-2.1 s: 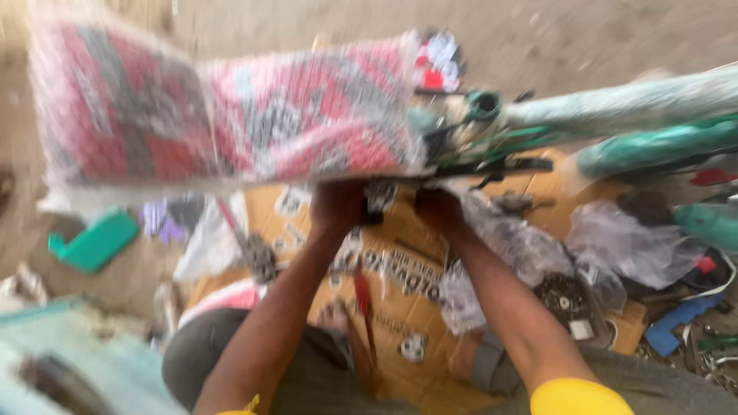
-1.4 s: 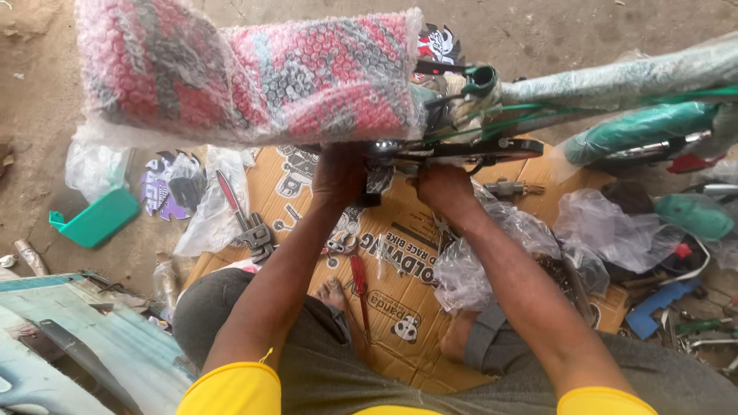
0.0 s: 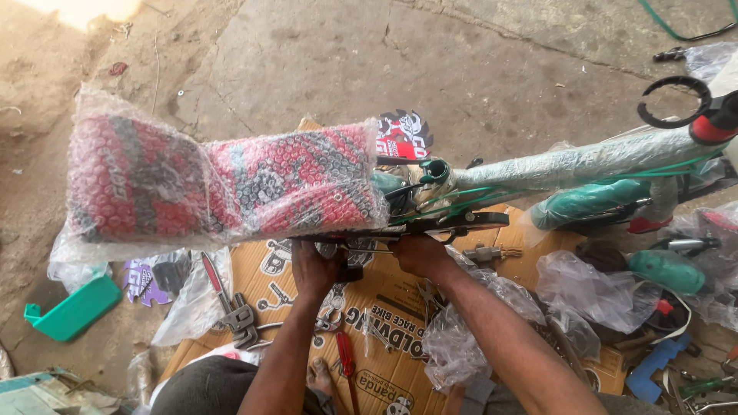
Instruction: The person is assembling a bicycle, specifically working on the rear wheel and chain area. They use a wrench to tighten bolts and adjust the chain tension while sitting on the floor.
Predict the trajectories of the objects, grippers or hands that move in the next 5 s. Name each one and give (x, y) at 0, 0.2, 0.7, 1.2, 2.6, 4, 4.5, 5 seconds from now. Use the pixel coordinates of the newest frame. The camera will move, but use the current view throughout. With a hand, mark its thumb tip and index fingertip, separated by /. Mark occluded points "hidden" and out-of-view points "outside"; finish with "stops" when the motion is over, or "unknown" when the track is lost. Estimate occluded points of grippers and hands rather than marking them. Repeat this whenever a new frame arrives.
left hand: (342, 249)/(315, 227) (344, 248)/(323, 229) (341, 248)/(331, 235) (345, 265)/(325, 254) (335, 238)/(329, 221) (337, 241)/(332, 218) (334, 238)/(329, 213) (341, 243)/(333, 228)
right hand: (400, 254)/(396, 252) (399, 256)/(395, 255) (396, 254)/(389, 251) (398, 255)/(388, 250) (399, 249)/(386, 247) (383, 262)/(393, 256) stops

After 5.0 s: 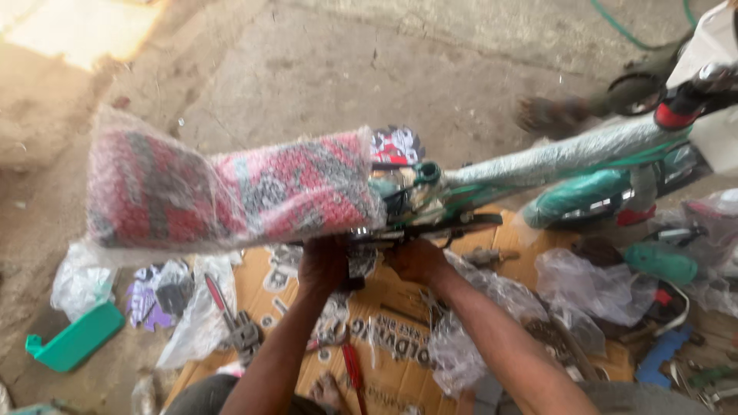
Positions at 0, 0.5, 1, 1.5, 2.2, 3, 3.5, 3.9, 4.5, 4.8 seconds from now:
slim silver wrench: (369, 261) (370, 257) (369, 256) (369, 257) (369, 255) (371, 253) (370, 254) (383, 255) stops
left hand: (342, 252)/(334, 238) (338, 246)/(334, 227) (336, 245)/(335, 231) (338, 246)/(335, 232) (336, 242)/(331, 219) (339, 248)/(337, 225) (338, 245)/(335, 228) (342, 252)/(339, 237) (341, 248)/(339, 232) (344, 244)/(336, 223)
right hand: (387, 264)/(392, 257) (387, 265)/(394, 260) (388, 263)/(394, 258) (387, 264)/(391, 258) (385, 264)/(393, 260) (384, 262)/(393, 256) (384, 261)/(392, 252) (410, 256)/(409, 253) (409, 255)/(400, 249) (408, 255)/(401, 251)

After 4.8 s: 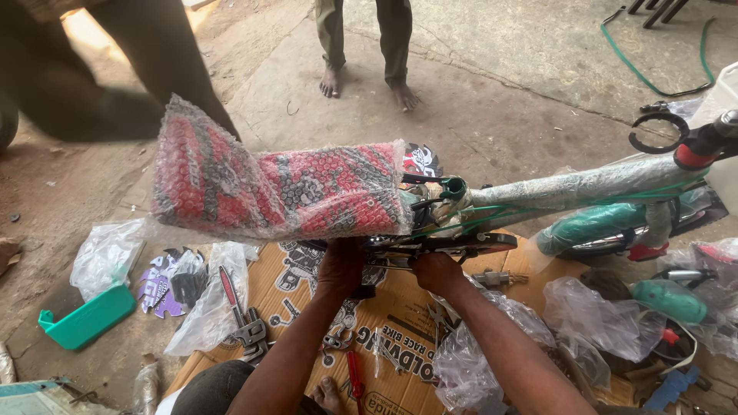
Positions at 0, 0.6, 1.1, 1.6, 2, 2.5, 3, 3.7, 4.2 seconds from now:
right hand: (420, 270)/(413, 266) (419, 270)/(413, 266) (420, 270)/(413, 269) (419, 270)/(412, 268) (421, 272)/(413, 269) (403, 272)/(408, 264) (499, 84)/(530, 35) (405, 275)/(414, 269) (404, 272)/(415, 271)

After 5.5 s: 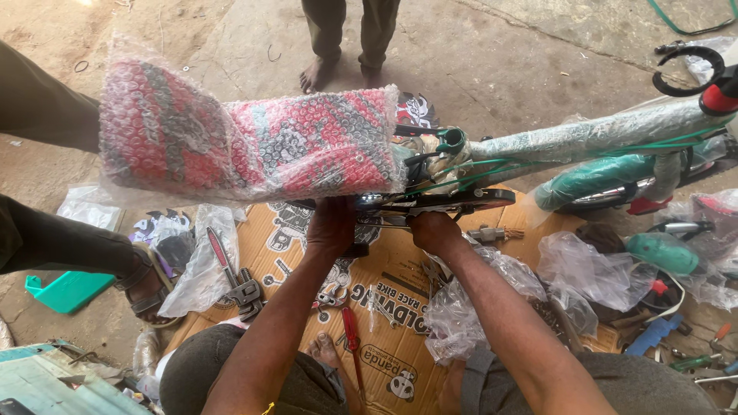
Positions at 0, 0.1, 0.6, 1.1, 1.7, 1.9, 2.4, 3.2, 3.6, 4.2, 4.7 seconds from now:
left hand: (346, 213)/(344, 189) (346, 212)/(343, 188) (346, 214)/(343, 194) (359, 246)/(346, 216) (350, 217)/(347, 195) (361, 233)/(350, 198) (348, 225)/(348, 215) (351, 215)/(349, 195) (351, 226)/(349, 219) (353, 219)/(350, 209) (362, 240)/(353, 216)
right hand: (417, 229)/(410, 225) (418, 228)/(410, 225) (415, 230)/(409, 227) (411, 234)/(409, 232) (405, 231)/(417, 228) (402, 233)/(414, 234) (400, 240)/(411, 237) (405, 238)/(419, 237) (411, 237)/(419, 236) (415, 231)/(420, 229) (412, 237)/(417, 234)

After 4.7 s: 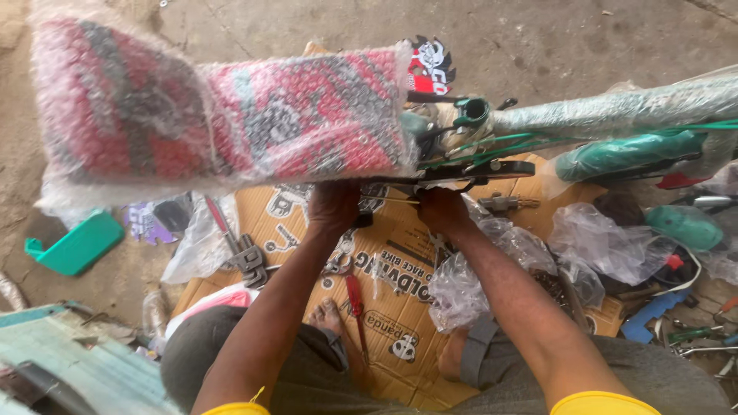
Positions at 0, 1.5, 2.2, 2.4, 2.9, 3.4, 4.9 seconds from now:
teal child's bicycle in bubble wrap: (457, 138) (456, 127) (456, 130) (453, 129) (453, 131) (426, 126) (270, 148)
slim silver wrench: (398, 199) (430, 281) stops
left hand: (363, 207)/(352, 181) (344, 177)/(342, 160) (306, 48)/(276, 52) (310, 57)/(280, 48) (303, 51)/(270, 44) (250, 80)/(243, 87) (85, 13)/outside
right hand: (416, 203)/(420, 199) (489, 97)/(492, 91) (640, 106)/(620, 111) (639, 119)/(615, 102) (626, 110)/(599, 89) (621, 72)/(623, 45) (288, 258)/(305, 201)

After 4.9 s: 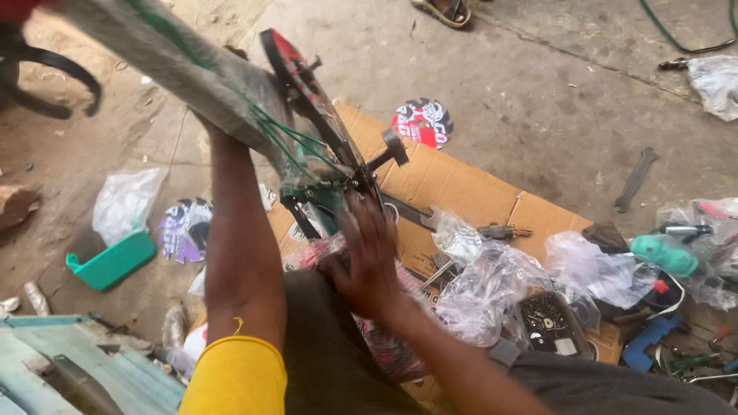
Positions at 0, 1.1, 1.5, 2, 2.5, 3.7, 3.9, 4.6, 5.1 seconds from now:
teal child's bicycle in bubble wrap: (302, 161) (327, 175) (305, 170) stops
left hand: (180, 63)/(210, 48) (397, 174)/(372, 180) (370, 160)/(360, 154) (384, 215)/(381, 205) (389, 206)/(397, 188) (389, 204)/(401, 189) (391, 205)/(402, 190) (390, 211)/(396, 199) (394, 212)/(401, 196)
right hand: (313, 243)/(332, 192) (467, 101)/(471, 103) (454, 189)/(454, 191) (419, 192)/(414, 194) (397, 213)/(401, 195) (420, 214)/(405, 207) (429, 223)/(417, 217) (428, 206)/(418, 203) (419, 199)/(411, 208)

